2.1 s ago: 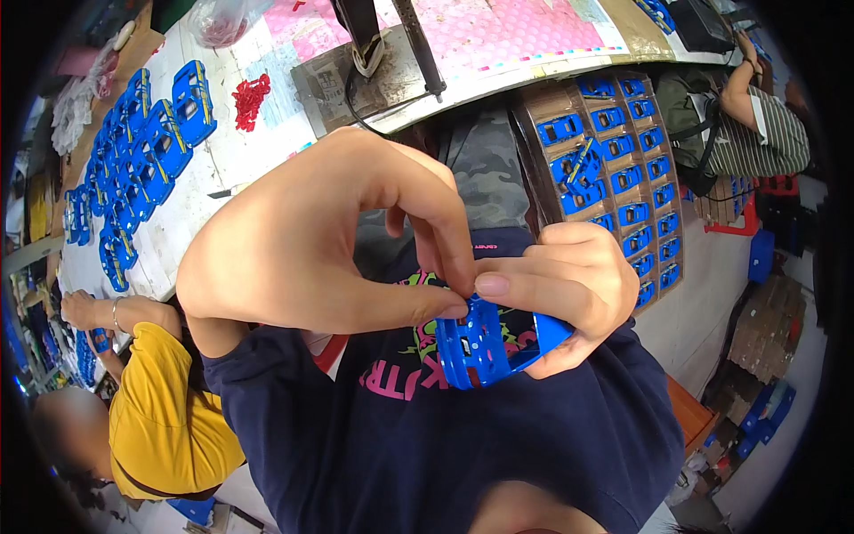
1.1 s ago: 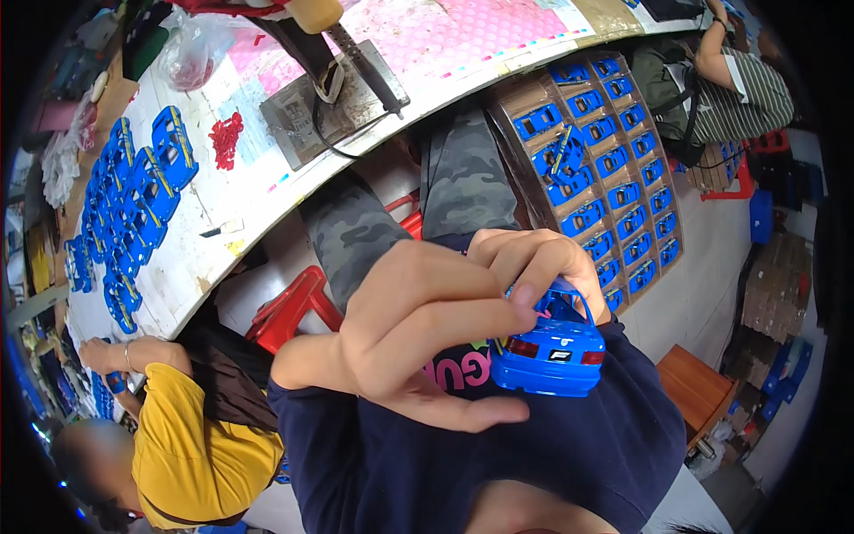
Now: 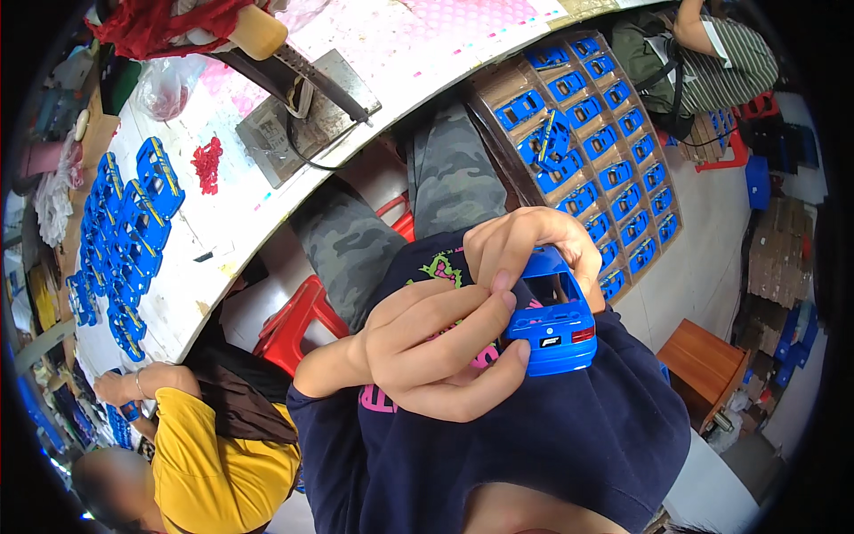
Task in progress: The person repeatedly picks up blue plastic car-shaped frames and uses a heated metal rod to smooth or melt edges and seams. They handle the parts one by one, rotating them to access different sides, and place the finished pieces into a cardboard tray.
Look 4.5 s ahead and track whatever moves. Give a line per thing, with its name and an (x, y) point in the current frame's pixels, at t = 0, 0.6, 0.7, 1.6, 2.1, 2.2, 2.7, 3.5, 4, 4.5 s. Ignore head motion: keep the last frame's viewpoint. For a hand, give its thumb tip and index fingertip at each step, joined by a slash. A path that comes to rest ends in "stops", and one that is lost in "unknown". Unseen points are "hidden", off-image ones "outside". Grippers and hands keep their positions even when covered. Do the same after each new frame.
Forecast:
blue toy car shell: (550, 318) (550, 304) (550, 302) (423, 175) (414, 120) (414, 117) stops
left hand: (500, 334)/(523, 343) (522, 347)/(522, 324) (520, 345)/(522, 324) (373, 192)/(366, 190) (346, 157)/(366, 153) (334, 157)/(368, 145) (320, 155)/(366, 125) stops
right hand: (589, 324)/(505, 279) (592, 308)/(496, 268) (591, 308)/(495, 268) (467, 213)/(428, 152) (411, 164)/(422, 108) (410, 162)/(418, 102) (411, 164)/(415, 86) stops

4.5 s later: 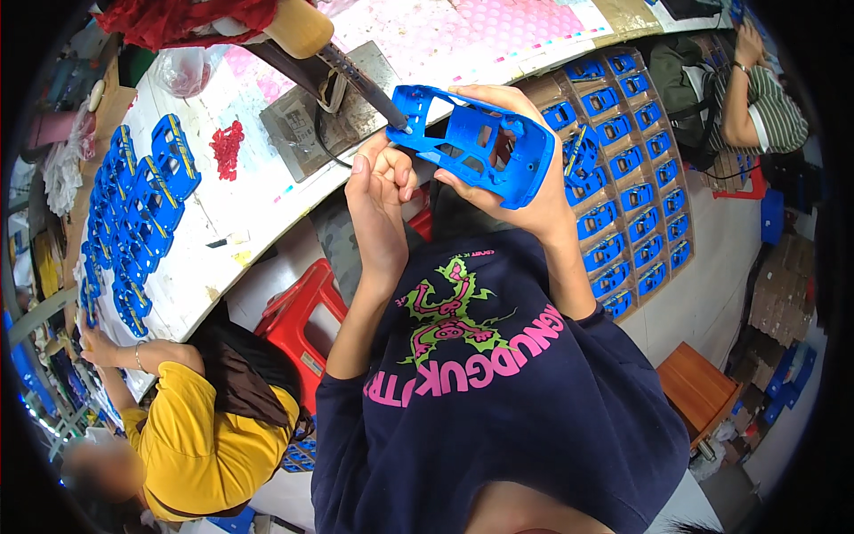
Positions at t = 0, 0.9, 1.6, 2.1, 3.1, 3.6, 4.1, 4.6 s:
blue toy car shell: (471, 143) (478, 203) (94, 189) (140, 112) (133, 123) stops
blue toy car shell: hidden outside outside outside outside outside outside (658, 201)
small red taillight piece: hidden hidden hidden hidden hidden hidden (220, 207) (323, 269)
left hand: (351, 152)/(402, 124) (459, 242)/(441, 205) (85, 188)/(81, 189) (152, 99)/(131, 124) (223, 129)/(215, 130) (210, 170)/(205, 171) (214, 212)/(209, 202) (312, 282)/(311, 280)
right hand: (446, 176)/(465, 95) (481, 224)/(488, 179) (409, 294)/(394, 270) (431, 256)/(424, 235) (561, 80)/(556, 70) outside outside (693, 213)/(642, 146)

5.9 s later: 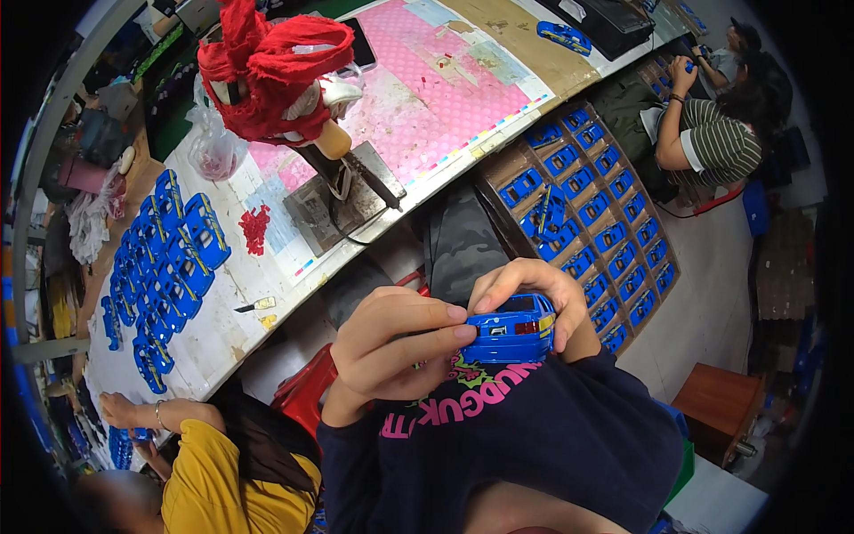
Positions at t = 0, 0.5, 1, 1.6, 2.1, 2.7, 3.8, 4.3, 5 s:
blue toy car shell: (508, 330) (513, 333) (504, 319) (435, 239) (434, 194) (434, 204) (433, 205) (434, 205) (441, 210)
left hand: (449, 337)/(466, 326) (492, 371)/(481, 317) (495, 349)/(487, 318) (409, 273)/(399, 267) (390, 246)/(398, 223) (376, 237)/(399, 209) (379, 233)/(396, 204) (380, 233)/(399, 204) (394, 242)/(409, 222)
right hand: (567, 356)/(481, 302) (570, 350)/(479, 293) (565, 324)/(475, 282) (457, 264)/(445, 227) (443, 221)/(454, 175) (435, 234)/(441, 173) (430, 237)/(439, 173) (432, 237)/(441, 173) (436, 239)/(449, 187)

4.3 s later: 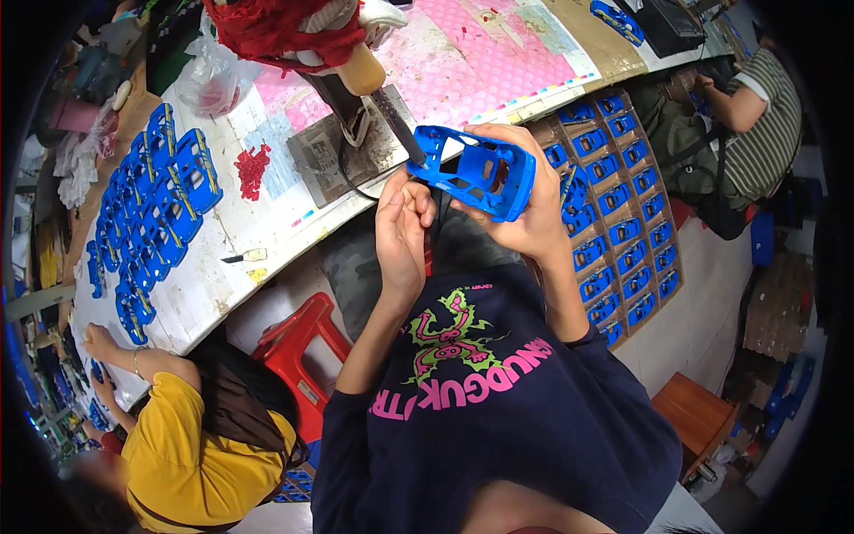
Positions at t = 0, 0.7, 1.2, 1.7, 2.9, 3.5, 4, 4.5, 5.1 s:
blue toy car shell: (471, 170) (462, 179) (459, 237) (452, 235) (187, 224) (168, 152) (186, 100) (162, 131) (145, 147)
left hand: (396, 190)/(420, 159) (409, 201)/(427, 181) (425, 251)/(430, 245) (420, 250)/(424, 248) (158, 250)/(174, 207) (149, 151)/(160, 147) (189, 88)/(167, 103) (174, 124)/(148, 127) (141, 225)/(128, 216)
right hand: (457, 204)/(480, 133) (458, 206)/(482, 151) (458, 259)/(483, 221) (448, 256)/(473, 225) (479, 222)/(464, 231) (475, 224)/(462, 231) (457, 239)/(443, 253) (441, 258)/(426, 272) (606, 62)/(600, 56)

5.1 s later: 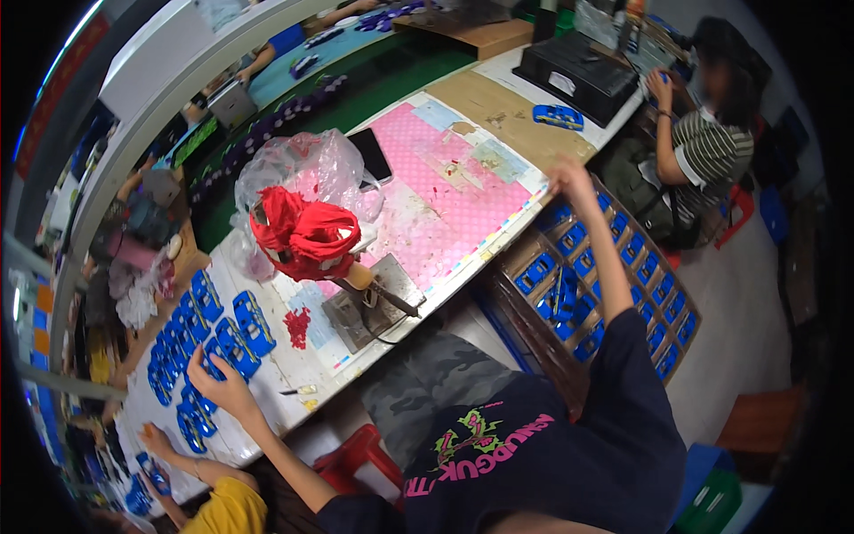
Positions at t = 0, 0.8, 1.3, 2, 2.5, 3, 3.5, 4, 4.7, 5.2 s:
blue toy car shell: (558, 117) (593, 150) (575, 314) (468, 420) (446, 428) (459, 433) (466, 432) (469, 433) (469, 432) (474, 426)
small red taillight piece: hidden (311, 313) (302, 328) (396, 392) (445, 411) (451, 420) (458, 430) (464, 439) (477, 440) hidden
left hand: (213, 356)/(201, 347) (313, 311)/(308, 306) (301, 335)/(307, 333) (395, 401)/(395, 391) (439, 424)/(440, 407) (440, 442)/(447, 423) (451, 441)/(459, 426) (452, 452)/(458, 437) (469, 443)/(472, 419) (480, 437)/(474, 382)
right hand: (561, 165)/(557, 160) (630, 154)/(609, 155) (625, 285)/(592, 272) (551, 435)/(503, 381) (533, 456)/(479, 407) (546, 461)/(486, 413) (559, 453)/(485, 419) (554, 453)/(481, 421) (550, 454)/(481, 419) (551, 444)/(479, 416)

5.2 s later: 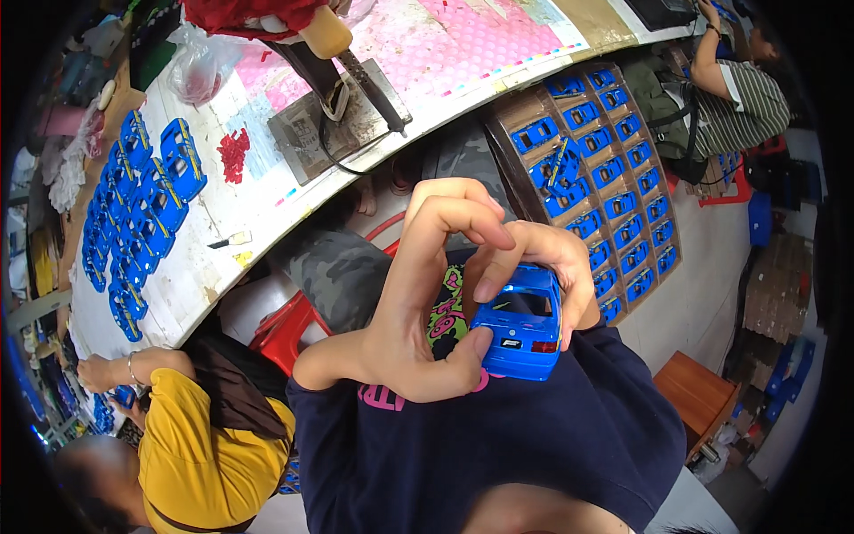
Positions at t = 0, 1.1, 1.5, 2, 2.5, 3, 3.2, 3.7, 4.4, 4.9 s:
blue toy car shell: (518, 322) (549, 320) (529, 307) (515, 297) (507, 288) (507, 284) (510, 278) (517, 248) (483, 251) (440, 190)
small red taillight piece: hidden (522, 344) (499, 334) (472, 322) (466, 298) (466, 291) (469, 284) (483, 241) hidden hidden
left hand: (492, 329)/(503, 236) (508, 358)/(519, 341) (518, 372)/(549, 339) (506, 355)/(541, 348) (498, 331)/(524, 344) (511, 330)/(505, 337) (488, 328)/(475, 330) (403, 234)/(399, 206) (453, 270)/(442, 227) (399, 202)/(386, 197)
right hand: (573, 351)/(485, 293) (589, 341)/(511, 292) (575, 336)/(490, 279) (562, 333)/(480, 275) (549, 321)/(482, 257) (548, 319)/(482, 249) (550, 315)/(483, 241) (580, 282)/(481, 211) (526, 251)/(444, 222) (502, 174)/(446, 164)

